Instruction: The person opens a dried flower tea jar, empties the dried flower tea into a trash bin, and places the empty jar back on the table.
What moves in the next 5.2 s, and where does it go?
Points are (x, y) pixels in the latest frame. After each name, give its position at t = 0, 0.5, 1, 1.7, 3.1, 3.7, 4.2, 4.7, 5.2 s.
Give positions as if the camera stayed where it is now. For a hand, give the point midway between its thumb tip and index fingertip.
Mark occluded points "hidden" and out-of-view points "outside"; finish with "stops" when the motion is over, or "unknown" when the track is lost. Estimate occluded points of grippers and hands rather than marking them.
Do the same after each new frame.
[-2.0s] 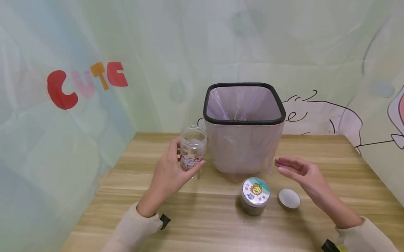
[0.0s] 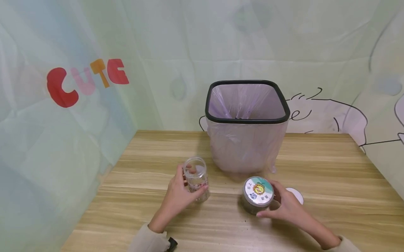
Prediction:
round lid with cartoon sticker: (259, 190) (259, 190) (259, 190) (260, 190) (261, 191) (258, 187) (254, 185) (255, 191) (254, 197)
left hand: (193, 175) (187, 186) (211, 207) (250, 187) (255, 190) (253, 186) (249, 185) (249, 189) (250, 201)
right hand: (252, 195) (251, 197) (250, 197) (247, 194) (247, 193) (244, 192) (241, 190) (243, 197) (241, 200)

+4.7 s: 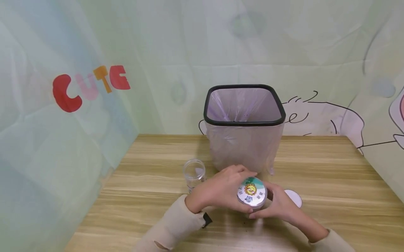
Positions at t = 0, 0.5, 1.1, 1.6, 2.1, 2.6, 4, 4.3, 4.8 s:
left hand: (246, 191) (248, 202) (246, 193) (243, 196) (241, 196) (243, 195) (242, 200) (241, 196) (245, 198)

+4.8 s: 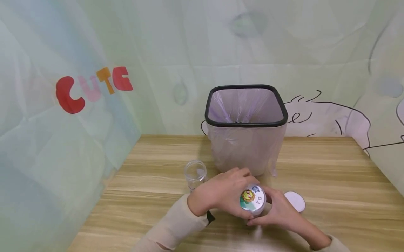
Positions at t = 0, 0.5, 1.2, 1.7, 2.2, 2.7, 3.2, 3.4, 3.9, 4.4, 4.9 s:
short wide jar of dried flower tea: (255, 206) (256, 203) (257, 204) (263, 199) (268, 199) (269, 197) (269, 198) (270, 198) (270, 198) (271, 198) (276, 198)
round lid with cartoon sticker: (252, 198) (252, 194) (250, 189) (243, 189) (240, 192) (236, 195) (234, 198) stops
left hand: (247, 200) (245, 196) (244, 190) (238, 189) (233, 193) (230, 197) (227, 200) (225, 200) (225, 201) (226, 201) (234, 195)
right hand: (240, 204) (239, 201) (239, 200) (249, 198) (257, 199) (260, 197) (260, 198) (260, 198) (260, 198) (261, 198) (265, 197)

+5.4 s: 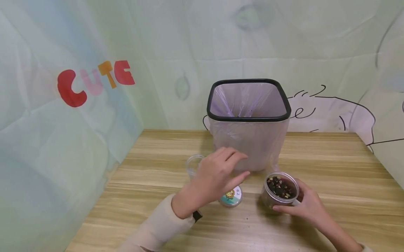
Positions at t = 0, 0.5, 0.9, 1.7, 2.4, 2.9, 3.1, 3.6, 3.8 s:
short wide jar of dried flower tea: (280, 193) (281, 193) (281, 192) (281, 191) (284, 188) (290, 181) (294, 177) (302, 167) hidden
left hand: (239, 165) (219, 120) (217, 109) stops
right hand: (269, 191) (270, 191) (270, 191) (271, 190) (272, 187) (278, 180) (281, 176) (289, 166) unknown

